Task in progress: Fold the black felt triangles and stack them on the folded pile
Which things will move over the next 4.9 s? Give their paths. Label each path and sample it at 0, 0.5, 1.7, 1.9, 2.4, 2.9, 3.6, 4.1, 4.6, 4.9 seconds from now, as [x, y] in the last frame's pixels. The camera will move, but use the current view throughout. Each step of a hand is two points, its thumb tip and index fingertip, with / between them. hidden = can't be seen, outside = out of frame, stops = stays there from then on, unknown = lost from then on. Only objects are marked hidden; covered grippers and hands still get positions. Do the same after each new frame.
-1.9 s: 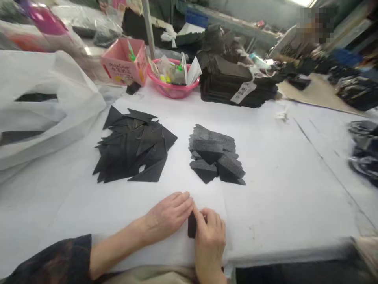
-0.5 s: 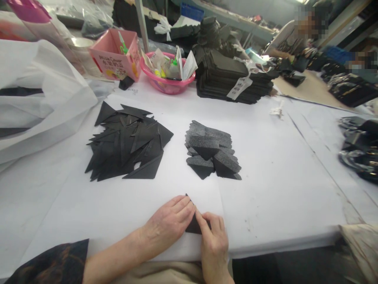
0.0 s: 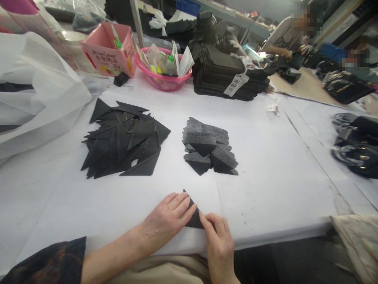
left hand: [189, 213]/[196, 206] [191, 216]/[199, 209] [199, 223]/[205, 216] [202, 225]/[208, 219] [202, 227]/[209, 219] [202, 229]/[210, 222] [201, 232]/[210, 224] [200, 235]/[211, 225] [200, 233]/[210, 224] [191, 219]/[199, 213]
right hand: [208, 225]/[200, 213] [210, 228]/[205, 216] [216, 235]/[210, 225] [217, 235]/[211, 224] [217, 235]/[212, 228] [218, 236]/[214, 229] [218, 236]/[213, 229] [220, 241]/[213, 228] [219, 240]/[213, 226] [219, 239]/[210, 225]

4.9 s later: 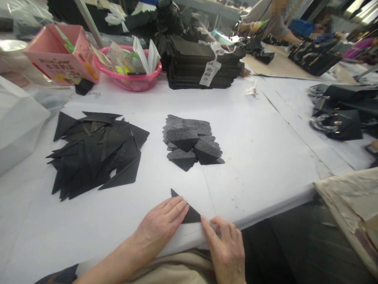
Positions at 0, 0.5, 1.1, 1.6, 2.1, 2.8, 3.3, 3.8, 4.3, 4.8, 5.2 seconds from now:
black felt triangle: [187, 211] [186, 212] [185, 210] [178, 221] hidden hidden hidden hidden hidden hidden hidden
black felt triangle: [182, 159] [182, 159] [182, 159] [182, 159] [182, 159] [183, 159] hidden hidden hidden [186, 211] [185, 212]
left hand: [180, 216]/[189, 208] [176, 206]/[178, 197] [175, 205]/[176, 197] [173, 216]/[171, 216] unknown
right hand: [212, 229]/[202, 217] [218, 231]/[215, 226] [193, 212]/[198, 209] [189, 219]/[190, 223] [207, 163]/[207, 156] [185, 163]/[184, 156] [192, 184]/[190, 178] unknown

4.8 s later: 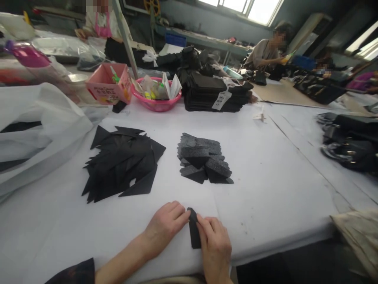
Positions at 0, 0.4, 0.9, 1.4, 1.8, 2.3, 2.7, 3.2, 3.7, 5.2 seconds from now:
left hand: [186, 218]/[189, 217] [187, 214]/[188, 213] [186, 216]/[189, 214] [187, 215]/[189, 215] [186, 215]/[189, 214] [185, 220]/[191, 214] [184, 222]/[192, 215] [183, 216]/[190, 211] [186, 219]/[193, 213] [195, 231]/[201, 223]
right hand: [200, 224]/[196, 216] [200, 224]/[194, 219] [200, 225]/[195, 217] [199, 227]/[193, 216] [200, 226]/[193, 216] [201, 227]/[197, 220] [204, 232]/[198, 221] [199, 226]/[194, 216] [203, 230]/[198, 223] [213, 245]/[207, 234]

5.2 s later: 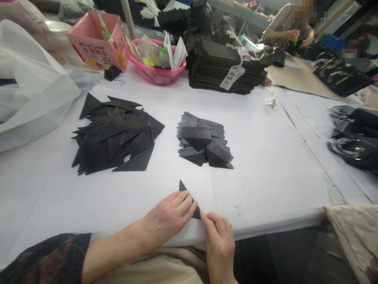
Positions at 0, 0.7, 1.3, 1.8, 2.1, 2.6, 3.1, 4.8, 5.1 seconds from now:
left hand: [190, 210]/[197, 203] [196, 217]/[202, 210] [198, 219]/[203, 214] [198, 221]/[204, 214] [197, 222]/[204, 215] [197, 224]/[205, 216] [197, 226]/[206, 216] [181, 216]/[183, 197] [174, 209]/[180, 202]
right hand: [207, 223]/[202, 214] [209, 225]/[205, 218] [210, 225]/[206, 220] [211, 227]/[209, 221] [210, 225]/[207, 220] [211, 226]/[206, 220] [215, 232]/[210, 223] [224, 224]/[221, 217] [211, 180]/[206, 177]

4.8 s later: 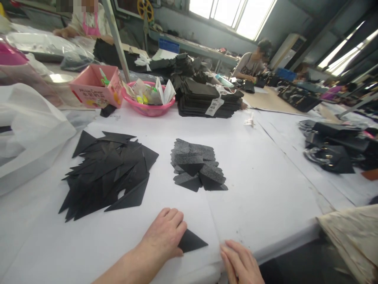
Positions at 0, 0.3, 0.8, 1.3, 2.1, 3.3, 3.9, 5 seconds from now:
black felt triangle: [190, 241] [184, 238] [136, 183] [136, 167] stops
black felt triangle: [189, 163] [189, 163] [188, 162] [189, 163] [207, 186] [192, 238] stops
left hand: [181, 253]/[181, 229] [173, 247]/[178, 237] [139, 187]/[139, 182] [178, 180]/[183, 168] [178, 160]/[179, 152] [183, 225]/[191, 216] [184, 227]/[189, 221] [183, 226]/[188, 221]
right hand: [226, 256]/[222, 248] [208, 207]/[202, 204] [194, 168]/[194, 160] [198, 169]/[198, 170] [207, 197]/[205, 195] [200, 237]/[196, 224] [199, 238]/[194, 225] [199, 238]/[191, 224]

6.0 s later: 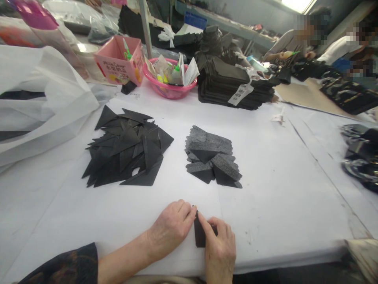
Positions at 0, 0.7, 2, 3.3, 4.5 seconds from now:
black felt triangle: [200, 230] [197, 228] [199, 224] [200, 221] [200, 217]
left hand: [190, 214]/[196, 209] [190, 216]/[197, 209] [194, 220]/[202, 213] [200, 230]/[207, 224] [205, 241]/[213, 232]
right hand: [207, 229]/[201, 215] [207, 230]/[203, 219] [209, 230]/[206, 222] [219, 248]/[212, 234] [220, 250]/[217, 241]

